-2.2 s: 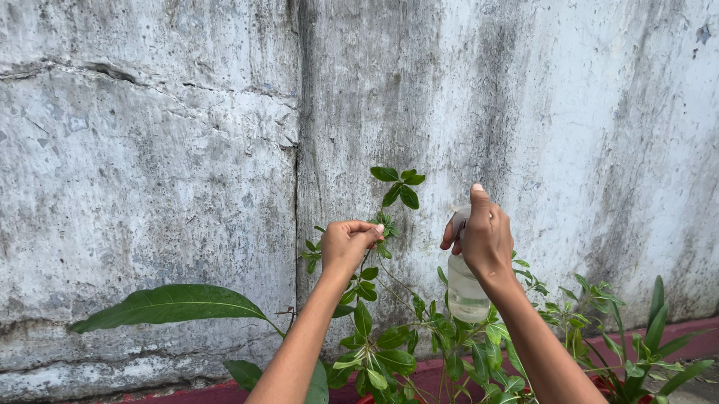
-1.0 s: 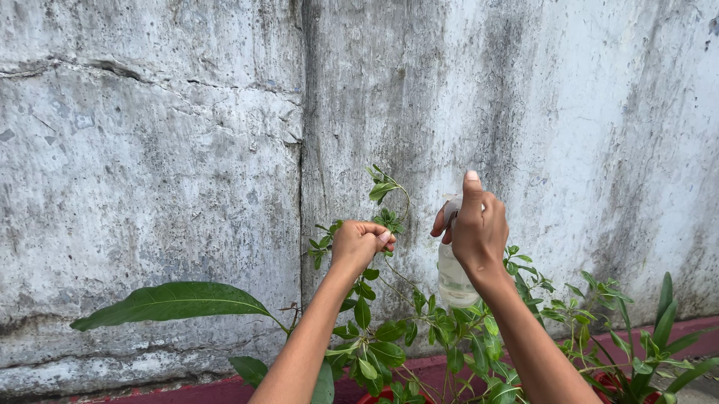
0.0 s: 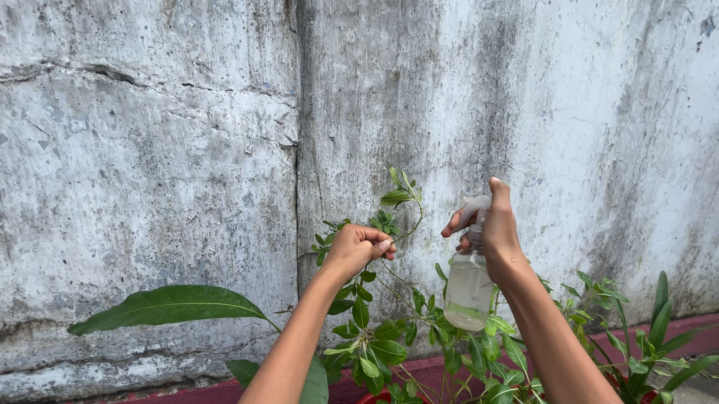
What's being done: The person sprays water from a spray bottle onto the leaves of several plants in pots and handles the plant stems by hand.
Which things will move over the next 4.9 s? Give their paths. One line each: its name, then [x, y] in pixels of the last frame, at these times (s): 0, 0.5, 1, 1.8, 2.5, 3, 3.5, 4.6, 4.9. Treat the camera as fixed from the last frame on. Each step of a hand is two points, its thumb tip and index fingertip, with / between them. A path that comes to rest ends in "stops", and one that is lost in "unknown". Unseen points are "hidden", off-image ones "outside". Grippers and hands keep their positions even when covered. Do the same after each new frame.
clear plastic spray bottle: [470, 269] [468, 259] [470, 257] [472, 279] [484, 271] [481, 273] [480, 282] [463, 276] [458, 274]
left hand: [387, 242]/[393, 244] [389, 240]/[391, 243] [386, 235]/[384, 238] [380, 233]/[376, 235] [375, 231]/[371, 231] [369, 224]/[366, 218] [358, 227]/[343, 212] [350, 280]/[342, 275] [351, 278]/[343, 272]
right hand: [498, 178]/[458, 222] [471, 182]/[449, 234] [475, 180]/[445, 224] [459, 200]/[443, 248] [480, 190]/[456, 238] [479, 191]/[449, 238] [473, 201]/[447, 247] [465, 203]/[435, 244] [462, 202]/[437, 242]

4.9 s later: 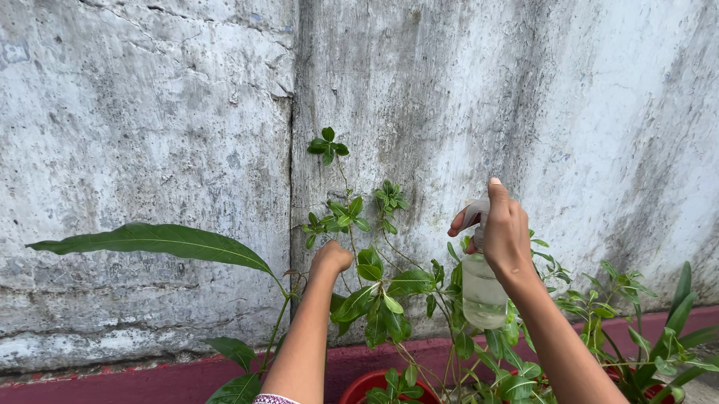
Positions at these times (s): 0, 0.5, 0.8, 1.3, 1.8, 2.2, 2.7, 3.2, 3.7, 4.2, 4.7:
clear plastic spray bottle: [483, 269] [479, 263] [478, 264] [468, 280] [475, 299] [453, 309] [429, 296] [417, 293] [416, 287] [417, 280] [411, 280]
left hand: [345, 257]/[336, 250] [343, 252]/[336, 244] [330, 247]/[322, 242] [339, 253]/[335, 253] [352, 251]/[350, 240] [348, 234]/[349, 237] [352, 236]/[355, 243] [355, 233]/[356, 241] [352, 233]/[354, 240] [348, 241]/[352, 241] [350, 247]/[354, 237]
right hand: [498, 178]/[457, 226] [494, 176]/[455, 223] [494, 174]/[452, 222] [468, 171]/[425, 233] [444, 176]/[423, 254] [440, 186]/[407, 259] [416, 192]/[392, 251] [409, 185]/[391, 239] [406, 185]/[387, 231] [415, 180]/[381, 211] [402, 175]/[376, 194]

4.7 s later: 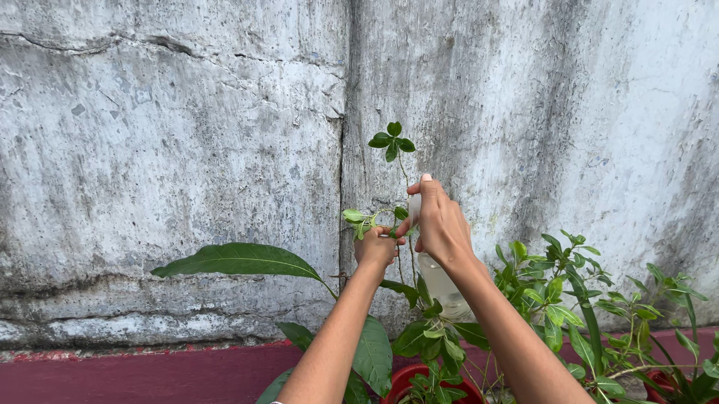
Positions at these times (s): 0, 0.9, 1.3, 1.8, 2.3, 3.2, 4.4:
clear plastic spray bottle: [439, 258] [443, 257] [450, 261] [459, 266] [475, 269] [488, 273] [467, 243]
left hand: [392, 241]/[395, 234] [391, 241]/[396, 237] [386, 236]/[392, 233] [393, 234]/[395, 233] [385, 238]/[393, 242] [385, 238]/[392, 241] [461, 237]/[453, 218]
right hand: [430, 178]/[412, 194] [448, 164]/[416, 197] [444, 171]/[418, 205] [447, 187]/[426, 215] [460, 215]/[448, 211] [474, 223]/[461, 218] [514, 160]/[473, 171]

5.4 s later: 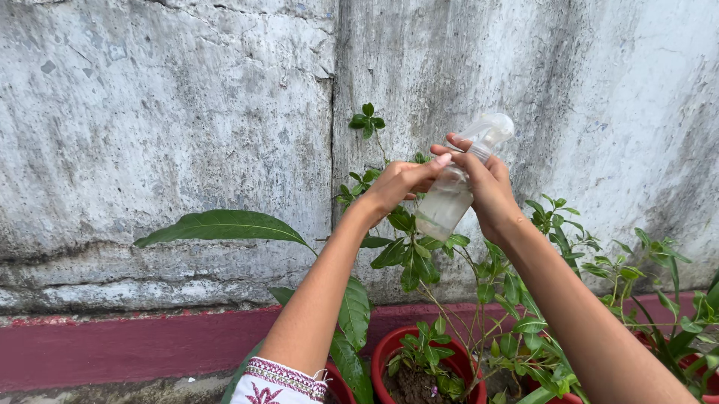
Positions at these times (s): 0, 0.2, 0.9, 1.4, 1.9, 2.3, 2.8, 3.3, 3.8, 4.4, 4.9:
clear plastic spray bottle: [458, 183] [472, 179] [492, 214] [480, 210] [476, 205] [463, 232] [469, 239] [462, 232] [455, 232] [459, 229] [464, 231]
left hand: [441, 162]/[445, 180] [404, 160]/[407, 166] [384, 208]/[376, 207] [368, 206]/[353, 208] [376, 202]/[375, 200] [375, 199]/[375, 204] [364, 208]/[365, 211] [366, 208]/[366, 209] [359, 211]/[365, 212] stops
right hand: [456, 155]/[450, 137] [470, 152]/[470, 131] [483, 198]/[471, 174] [470, 197]/[457, 172] [456, 158]/[446, 166] [426, 213]/[419, 202] [443, 232]/[444, 219] [435, 222]/[433, 208] [433, 226]/[421, 207] [428, 215]/[434, 206] [437, 220]/[432, 209]

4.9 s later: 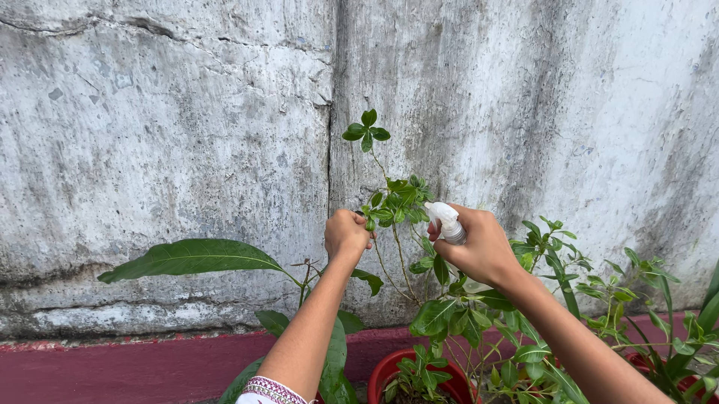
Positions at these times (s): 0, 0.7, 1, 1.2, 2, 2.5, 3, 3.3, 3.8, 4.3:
clear plastic spray bottle: [464, 250] [478, 246] [478, 240] [474, 240] [510, 245] [538, 244] [536, 242] [537, 240] [542, 248] [536, 246]
left hand: [362, 227]/[366, 227] [362, 225]/[364, 225] [360, 232]/[363, 223] [365, 235]/[360, 222] [402, 203]/[399, 203] [434, 224]/[424, 233] [425, 220]/[424, 224] [419, 224]/[425, 226] [409, 214]/[413, 220] [421, 206]/[418, 209]
right hand: [438, 240]/[433, 229] [456, 228]/[457, 225] [459, 219]/[457, 215] [453, 218]/[446, 201] [488, 225]/[483, 209] [519, 224]/[511, 209] [517, 224]/[510, 211] [520, 224]/[511, 208] [525, 230]/[514, 216] [516, 225]/[508, 214]

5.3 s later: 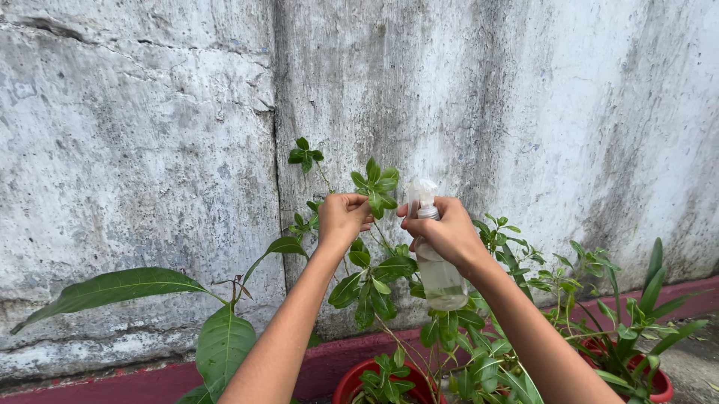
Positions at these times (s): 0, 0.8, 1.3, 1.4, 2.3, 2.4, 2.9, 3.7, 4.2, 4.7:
clear plastic spray bottle: [436, 249] [425, 248] [428, 247] [432, 247] [442, 242] [444, 247] [441, 255] [442, 264] [426, 250] [436, 242]
left hand: [369, 201]/[372, 202] [357, 212]/[359, 212] [354, 217]/[356, 218] [353, 218]/[356, 219] [359, 220]/[355, 214] [360, 220]/[355, 215] [360, 221]/[360, 216] stops
right hand: [407, 224]/[401, 215] [394, 221]/[393, 218] [393, 222]/[389, 221] [398, 226]/[404, 224] [441, 162]/[422, 221] [434, 165]/[415, 217] [439, 163]/[410, 218] [424, 172]/[413, 236] [431, 154]/[395, 211] [447, 153]/[411, 206]

